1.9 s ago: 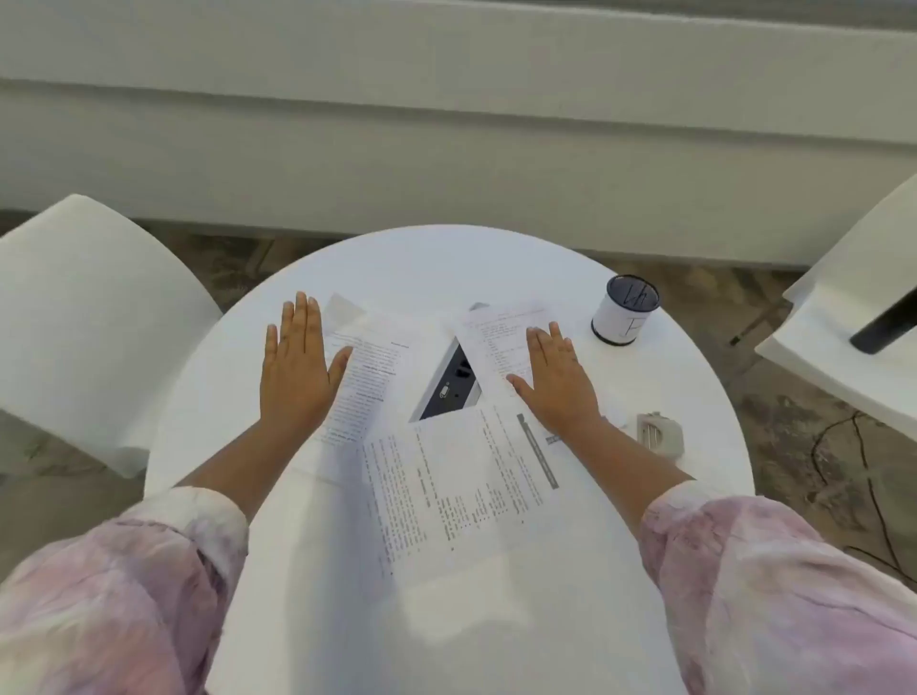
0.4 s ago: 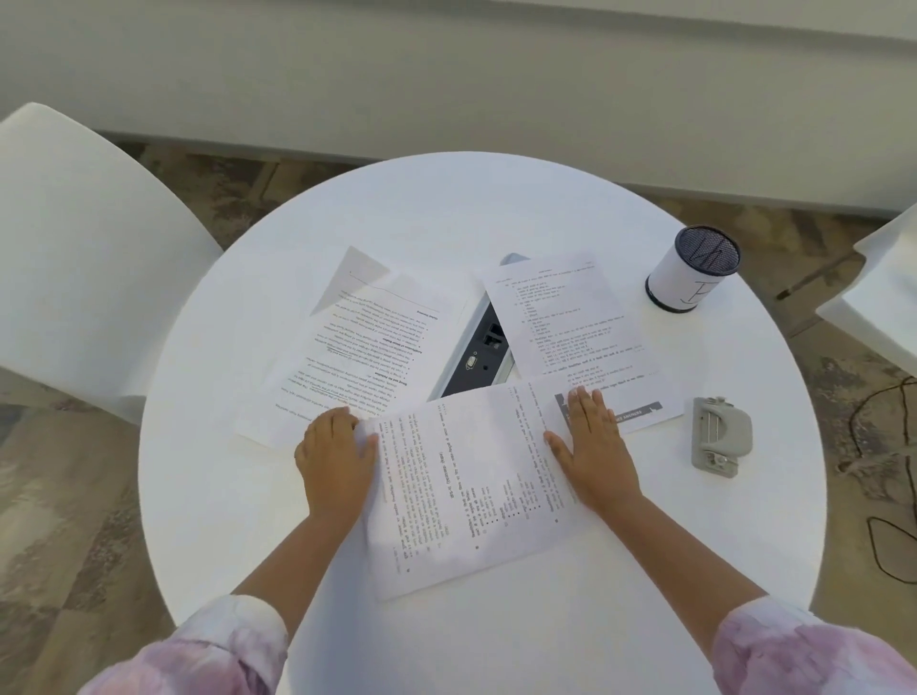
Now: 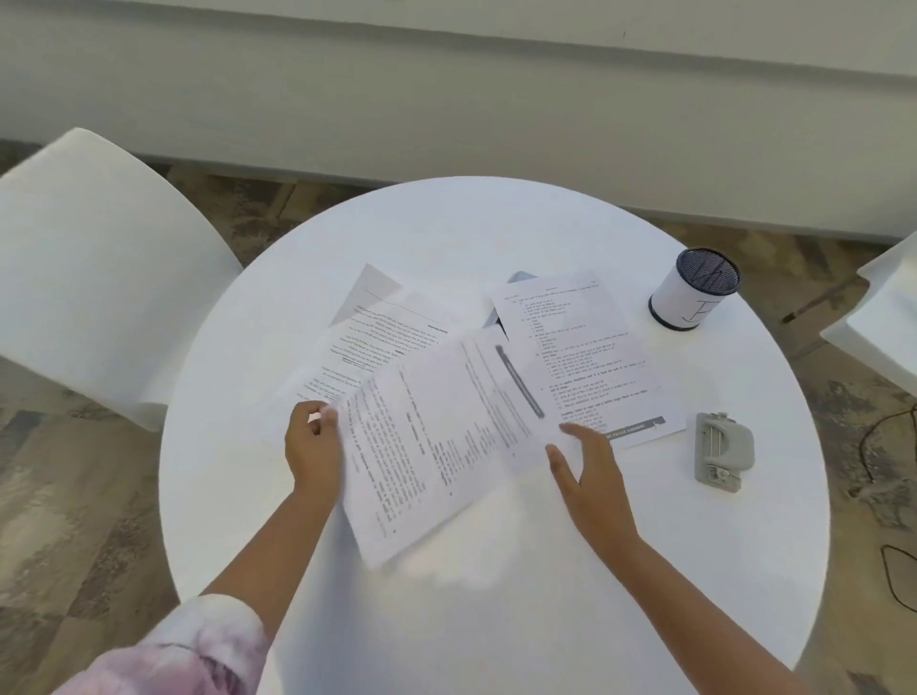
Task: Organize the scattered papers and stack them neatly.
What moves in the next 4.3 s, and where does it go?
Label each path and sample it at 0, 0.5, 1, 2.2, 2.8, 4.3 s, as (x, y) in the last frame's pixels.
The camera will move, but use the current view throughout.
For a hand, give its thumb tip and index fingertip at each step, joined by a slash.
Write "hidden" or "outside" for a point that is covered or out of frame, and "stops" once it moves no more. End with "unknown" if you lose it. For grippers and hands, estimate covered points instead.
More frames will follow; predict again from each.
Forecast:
printed paper sheet: (441, 441) (438, 412) (461, 407) (466, 371) (450, 416) hidden
printed paper sheet with folded corner: (370, 344) (370, 344) (344, 373) (334, 378) (407, 496) hidden
printed paper sheets with dark banner: (585, 358) (585, 358) (585, 358) (585, 358) (585, 358) (459, 414)
left hand: (328, 408)/(331, 411) (337, 457)/(336, 455) (314, 392)/(260, 386) (326, 408)/(330, 405) (380, 448)/(379, 449) (383, 429)/(383, 464)
right hand: (551, 447)/(559, 425) (473, 451)/(476, 445) (517, 448)/(526, 431) (534, 414)/(528, 408) (523, 437)/(535, 429) (428, 475)/(446, 459)

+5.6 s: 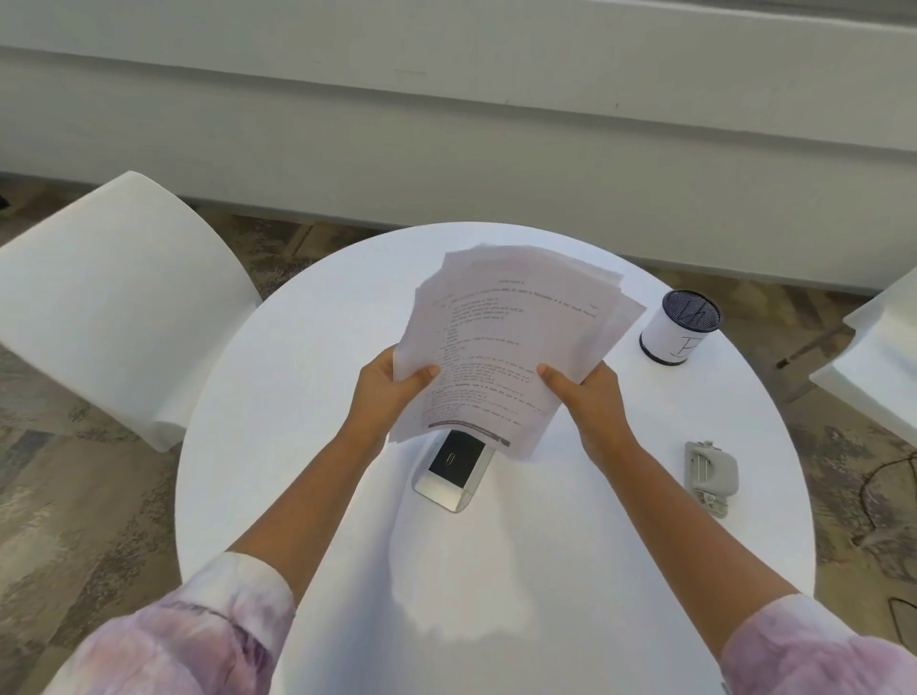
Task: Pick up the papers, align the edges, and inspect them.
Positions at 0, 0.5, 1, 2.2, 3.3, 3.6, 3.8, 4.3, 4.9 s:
printed paper sheets with dark banner: (502, 351) (503, 358) (488, 359) (441, 351) (497, 333) (490, 352) (500, 339) (509, 369) (483, 383)
left hand: (442, 364)/(430, 346) (445, 349)/(439, 336) (437, 338)/(432, 326) (425, 352)/(413, 334) (406, 373)/(408, 361) (390, 376)/(394, 368) (410, 385)/(414, 375) (426, 387)/(419, 376) (410, 389)/(414, 382)
right hand: (535, 363)/(547, 339) (543, 345)/(558, 326) (533, 351)/(531, 340) (505, 422)/(503, 435) (575, 391)/(575, 370) (574, 394)/(573, 381) (570, 397)/(570, 379) (578, 406)/(574, 388) (570, 421)/(612, 420)

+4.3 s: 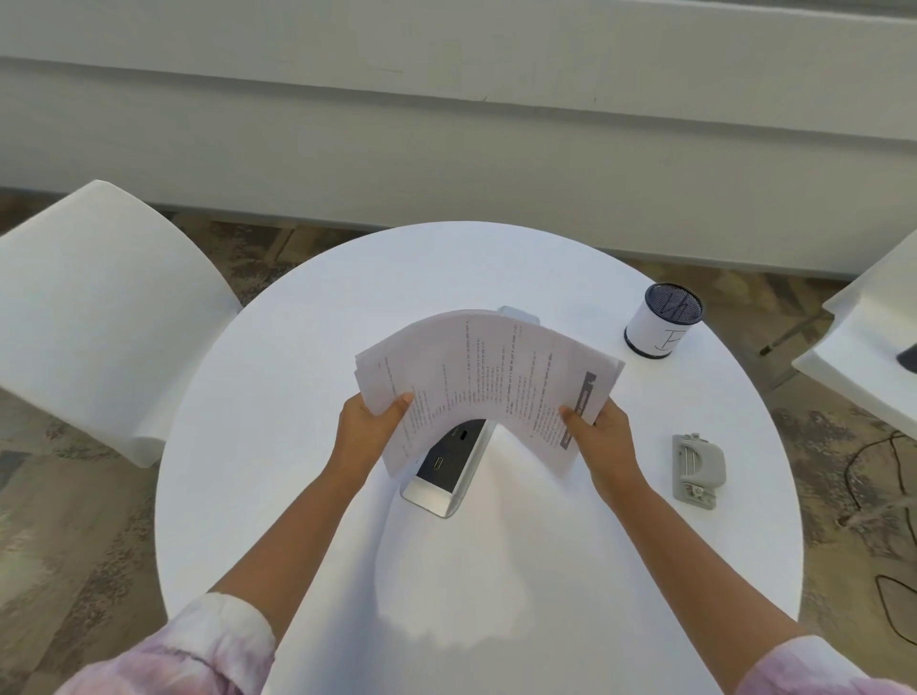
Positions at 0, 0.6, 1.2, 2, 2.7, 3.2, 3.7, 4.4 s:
printed paper sheets with dark banner: (490, 373) (466, 388) (497, 377) (489, 352) (456, 346) (451, 327) (466, 362) (463, 376)
left hand: (409, 392)/(401, 381) (393, 394)/(398, 388) (391, 410)/(393, 389) (429, 350)/(431, 337) (412, 355)/(419, 342) (405, 367)/(389, 335) (365, 372)/(368, 355) (401, 395)/(388, 379)
right hand: (564, 405)/(560, 387) (557, 419)/(599, 417) (546, 404)/(543, 382) (534, 363)/(531, 349) (527, 380)/(552, 349) (536, 401)/(538, 383) (578, 388)/(574, 373) (557, 403)/(552, 384)

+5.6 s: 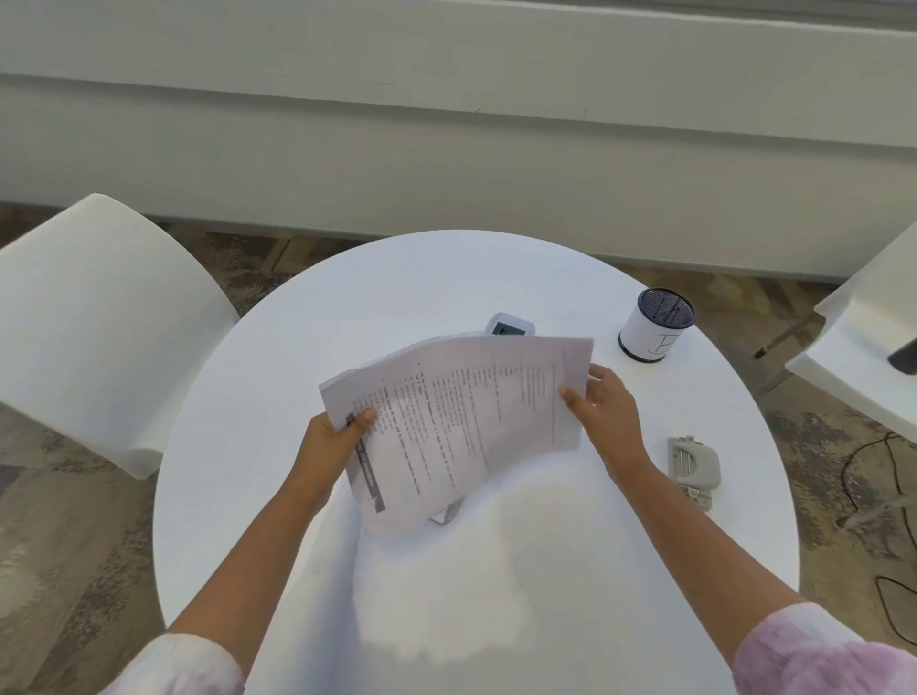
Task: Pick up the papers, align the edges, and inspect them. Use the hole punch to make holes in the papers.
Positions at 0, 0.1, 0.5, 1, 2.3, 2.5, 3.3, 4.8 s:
printed paper sheets with dark banner: (458, 423) (451, 409) (477, 419) (485, 485) (486, 477) (492, 471) (499, 482) (507, 490)
grey hole punch: (693, 469) (693, 469) (693, 469) (693, 469) (686, 464) (664, 456) (579, 470) (573, 470)
left hand: (372, 406)/(379, 400) (369, 409)/(374, 398) (415, 451)/(411, 440) (407, 452)/(420, 468) (420, 465)/(427, 468) (424, 461)/(433, 459) (437, 468)/(445, 464) (444, 466)/(432, 435)
right hand: (559, 386)/(569, 369) (563, 395)/(589, 368) (525, 438)/(536, 417) (541, 479)/(536, 452) (694, 463)/(705, 458) (672, 456)/(681, 448) (576, 467)/(588, 457) (555, 439)/(573, 414)

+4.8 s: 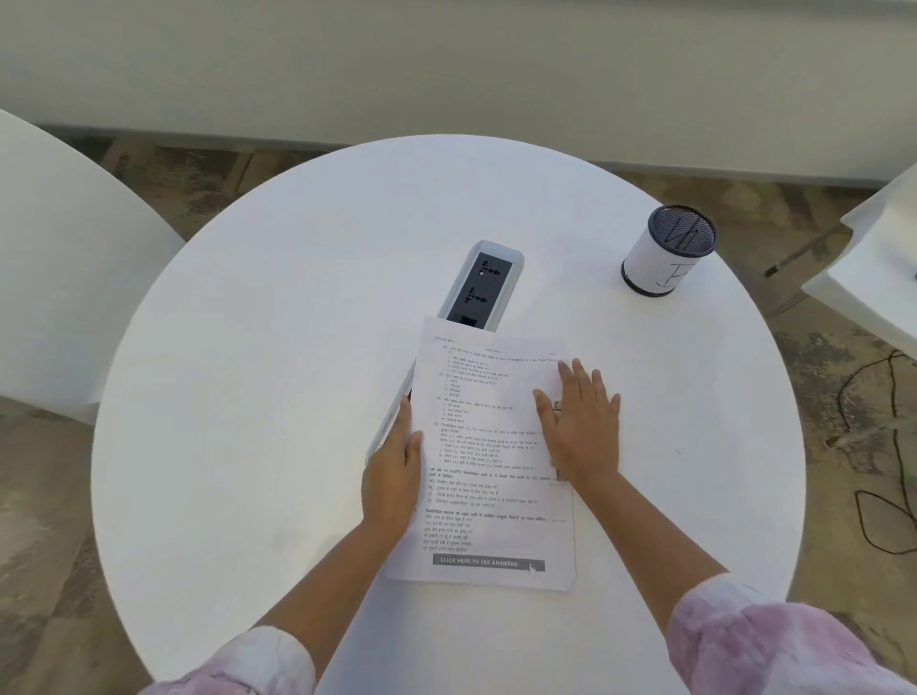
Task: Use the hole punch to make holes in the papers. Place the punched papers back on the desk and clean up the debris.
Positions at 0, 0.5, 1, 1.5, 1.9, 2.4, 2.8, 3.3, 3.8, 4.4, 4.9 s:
printed paper sheets with dark banner: (487, 453) (489, 451) (487, 451) (483, 451) (494, 424) (455, 423) (445, 430) (444, 433) (470, 416) (457, 324) (460, 317)
grey hole punch: (562, 434) (566, 435) (565, 435) (569, 439) (608, 405) (689, 404) (688, 394) (698, 386) stops
left hand: (415, 429)/(401, 393) (421, 429)/(402, 390) (423, 428)/(401, 390) (410, 437)/(405, 397) (417, 419)/(424, 380) (382, 422)/(384, 383) (373, 423)/(374, 386) (371, 426)/(370, 389) (385, 408)/(393, 398) (362, 384)/(374, 385) (363, 391)/(373, 385)
right hand: (543, 393)/(565, 362) (548, 393)/(569, 363) (530, 399)/(574, 360) (576, 417)/(580, 416) (628, 391)/(618, 387) (714, 384)/(706, 382) (707, 374)/(706, 371) (733, 371)/(727, 359) (542, 441)/(541, 413) (537, 373)/(525, 356) (530, 407)/(515, 383)

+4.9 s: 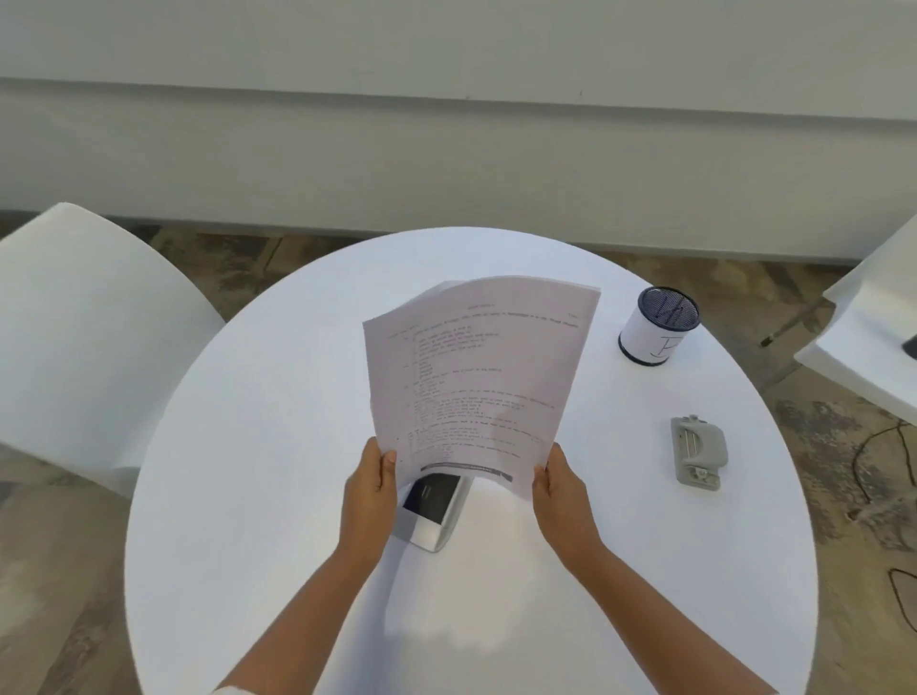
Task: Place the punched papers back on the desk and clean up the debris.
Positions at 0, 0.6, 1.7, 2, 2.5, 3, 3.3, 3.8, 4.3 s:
printed paper sheets with dark banner: (476, 384) (396, 347) (354, 324) stops
left hand: (389, 451)/(398, 445) (310, 397)/(321, 376) (284, 346)/(287, 350) (284, 345)/(257, 318) (352, 363)/(335, 317) (421, 390)/(406, 340) (475, 419)/(457, 365) (520, 481)/(493, 427) (526, 513)/(502, 476)
right hand: (541, 467)/(527, 445) (444, 418)/(443, 401) (392, 364)/(399, 357) (404, 361)/(430, 340) (448, 379)/(486, 332) (532, 410)/(561, 366) (603, 442)/(623, 404) (641, 509)/(663, 470) (699, 549)/(714, 522)

